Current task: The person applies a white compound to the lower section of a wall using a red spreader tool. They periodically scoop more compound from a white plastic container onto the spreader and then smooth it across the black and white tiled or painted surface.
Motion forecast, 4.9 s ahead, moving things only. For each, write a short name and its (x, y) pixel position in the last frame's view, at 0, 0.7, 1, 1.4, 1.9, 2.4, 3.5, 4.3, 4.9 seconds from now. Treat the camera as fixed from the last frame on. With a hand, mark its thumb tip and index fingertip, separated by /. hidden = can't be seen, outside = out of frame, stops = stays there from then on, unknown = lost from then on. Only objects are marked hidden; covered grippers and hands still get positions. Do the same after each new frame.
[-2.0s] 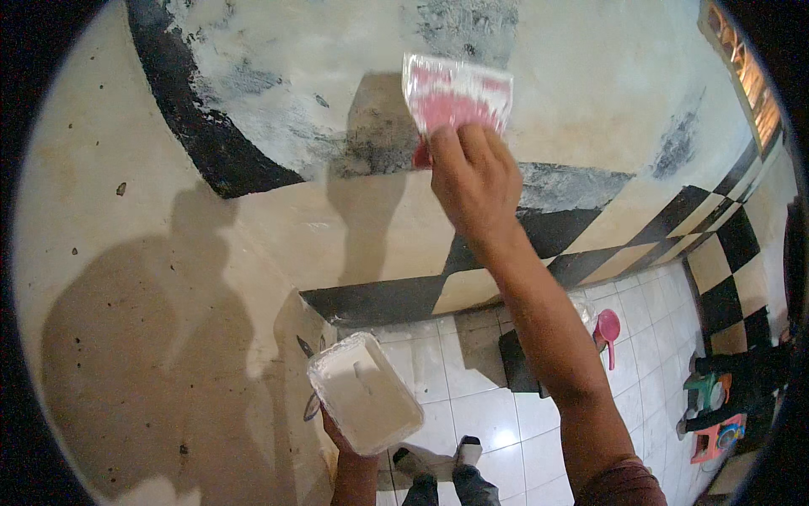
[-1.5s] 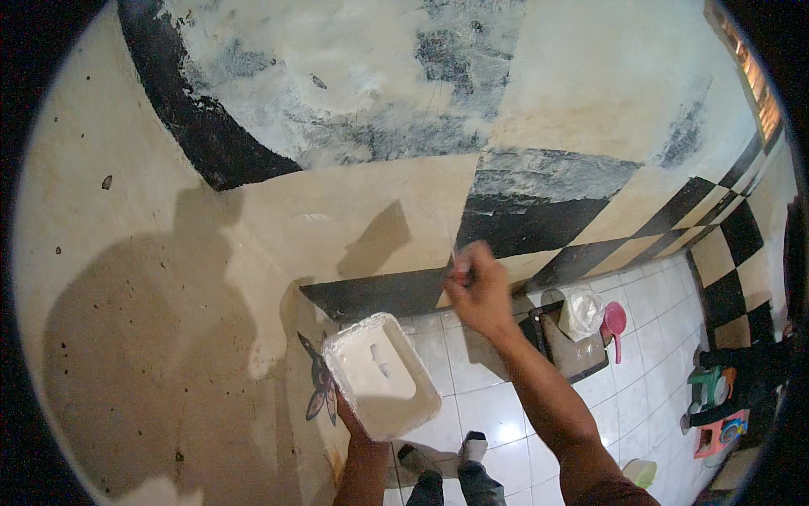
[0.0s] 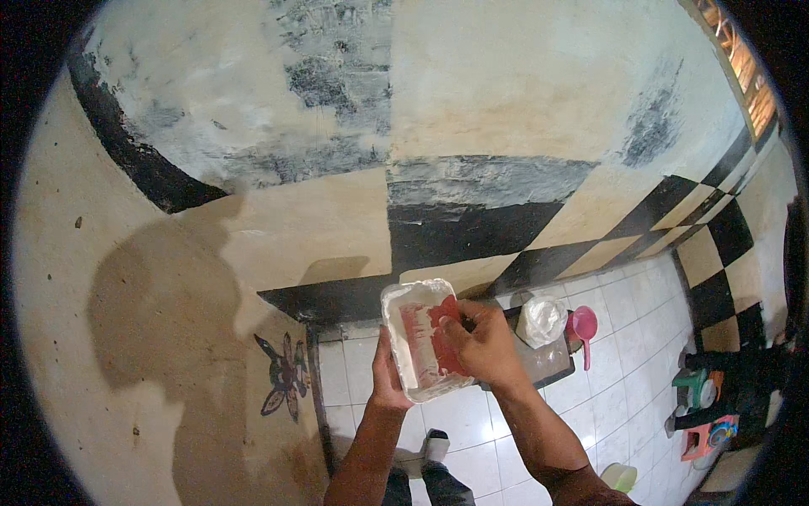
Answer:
red plastic spreader: (427, 339) (483, 315) (479, 296) (449, 247) (426, 204) (443, 246) (479, 248) (525, 227) (551, 216)
white plastic container of compound: (423, 339) (439, 330) (422, 316) (367, 333) (350, 370) (347, 383) (361, 395) (390, 379) (398, 374)
left hand: (381, 327)/(418, 311) (400, 324)/(432, 304) (384, 317)/(411, 295) (327, 343)/(350, 311) (309, 377)/(336, 344) (314, 393)/(340, 356) (320, 402)/(354, 371) (351, 388)/(382, 352) (359, 376)/(393, 346)
right hand: (445, 317)/(439, 320) (512, 302)/(505, 297) (514, 288)/(503, 284) (476, 253)/(470, 249) (458, 184)/(454, 184) (467, 254)/(469, 252) (498, 249)/(496, 248) (545, 220)/(534, 224) (568, 211)/(563, 213)

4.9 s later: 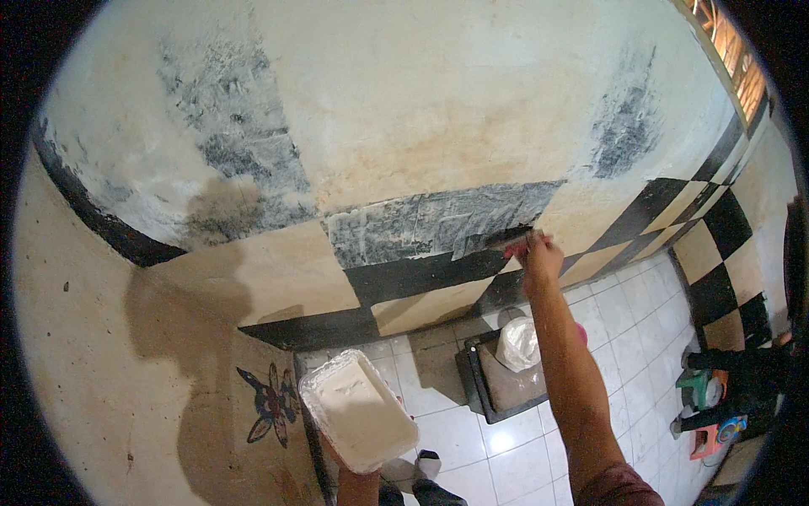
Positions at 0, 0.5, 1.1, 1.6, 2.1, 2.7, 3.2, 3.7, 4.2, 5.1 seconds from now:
red plastic spreader: (512, 240) (528, 253) (532, 234) (400, 258) (522, 244) (450, 275) (310, 267) (492, 207) (294, 262) (299, 243)
white plastic container of compound: (358, 411) (349, 409) (357, 401) (345, 408) (363, 399) (352, 407) (351, 405) (337, 407) (309, 411) (282, 417)
left hand: (320, 414)/(353, 385) (311, 407)/(346, 382) (312, 406)/(347, 377) (316, 412)/(345, 379) (328, 406)/(355, 372) (317, 410)/(344, 384) (317, 407)/(336, 387) (301, 412)/(323, 391) (273, 417)/(302, 389) (249, 422)/(281, 393)
right hand: (531, 233)/(526, 236) (543, 253)/(543, 251) (542, 242)/(536, 241) (380, 284)/(390, 270) (509, 257)/(519, 252) (440, 284)/(444, 279) (296, 298)/(300, 292) (473, 226)/(479, 224) (280, 300)/(285, 297) (279, 273)/(278, 267)

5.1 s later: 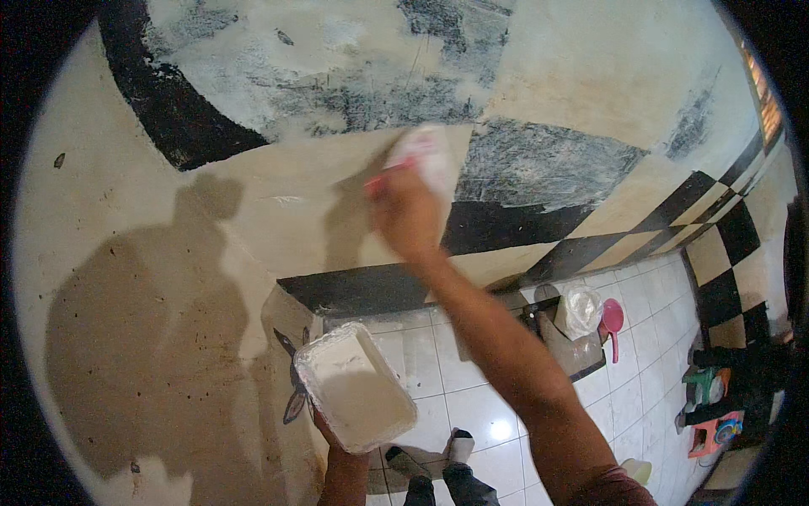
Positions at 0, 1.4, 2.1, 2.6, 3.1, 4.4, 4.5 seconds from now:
red plastic spreader: (417, 161) (557, 221) (428, 219) (595, 195) (580, 236) (593, 182) (590, 187)
white plastic container of compound: (354, 387) (358, 385) (375, 384) (418, 374) (456, 362) (448, 369) (452, 368)
left hand: (308, 397)/(351, 356) (320, 388)/(351, 354) (339, 389)/(365, 355) (382, 380)/(415, 345) (426, 366)/(453, 333) (411, 373)/(440, 341) (413, 374)/(443, 338)
right hand: (381, 195)/(382, 187) (547, 241)/(551, 239) (420, 251)/(428, 240) (577, 224)/(585, 218) (574, 255)/(578, 258) (581, 215)/(582, 206) (578, 219)/(578, 208)

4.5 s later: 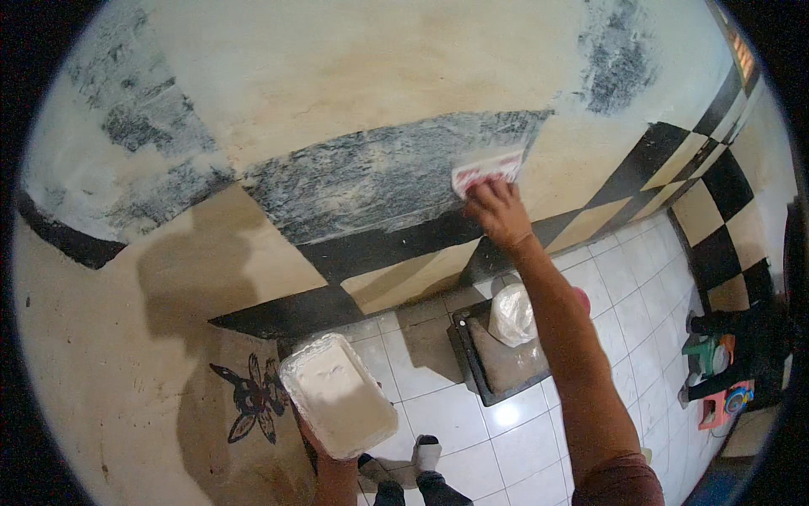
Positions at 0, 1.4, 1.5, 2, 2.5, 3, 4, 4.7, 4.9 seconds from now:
red plastic spreader: (488, 175) (378, 395) (380, 394) (384, 385) (361, 383) (350, 380) (323, 365) (280, 269) (276, 234)
white plastic container of compound: (338, 396) (337, 396) (345, 394) (361, 391) (367, 379) (367, 379) (294, 381) (255, 410) (245, 417)
left hand: (295, 403)/(329, 367) (299, 404)/(324, 376) (303, 404)/(327, 376) (316, 396)/(339, 372) (318, 379)/(344, 351) (319, 373)/(348, 348) (257, 386)/(274, 357) unknown
right hand: (478, 216)/(474, 204) (383, 396)/(383, 390) (389, 396)/(391, 390) (402, 380)/(409, 376) (375, 383)/(384, 378) (364, 374)/(372, 371) (350, 367)/(342, 354) (296, 269)/(290, 266) (291, 218)/(279, 222)

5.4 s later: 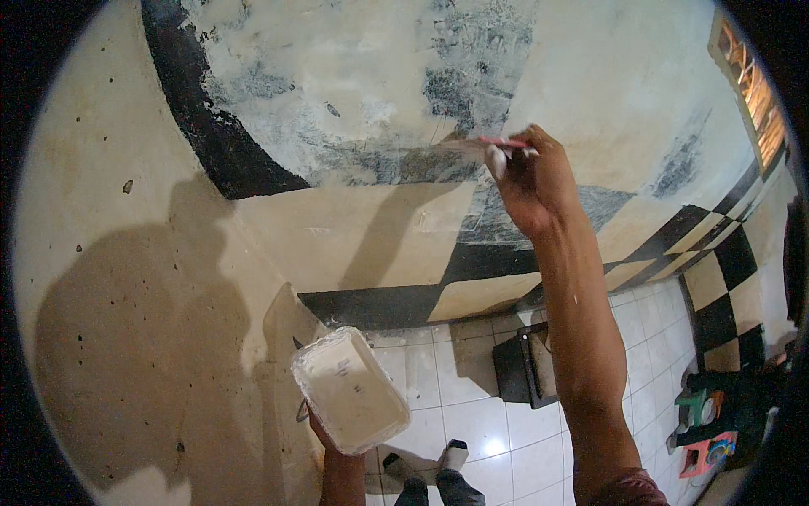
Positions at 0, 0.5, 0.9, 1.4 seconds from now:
red plastic spreader: (493, 143) (512, 238) (361, 222) (527, 243)
white plastic container of compound: (350, 390) (342, 402) (338, 407) (351, 407)
left hand: (309, 404)/(343, 363) (303, 412)/(327, 380) (295, 416)/(322, 381) (309, 412)/(339, 381)
right hand: (518, 133)/(507, 140) (494, 258)/(505, 256) (343, 247)/(356, 245) (525, 249)/(530, 245)

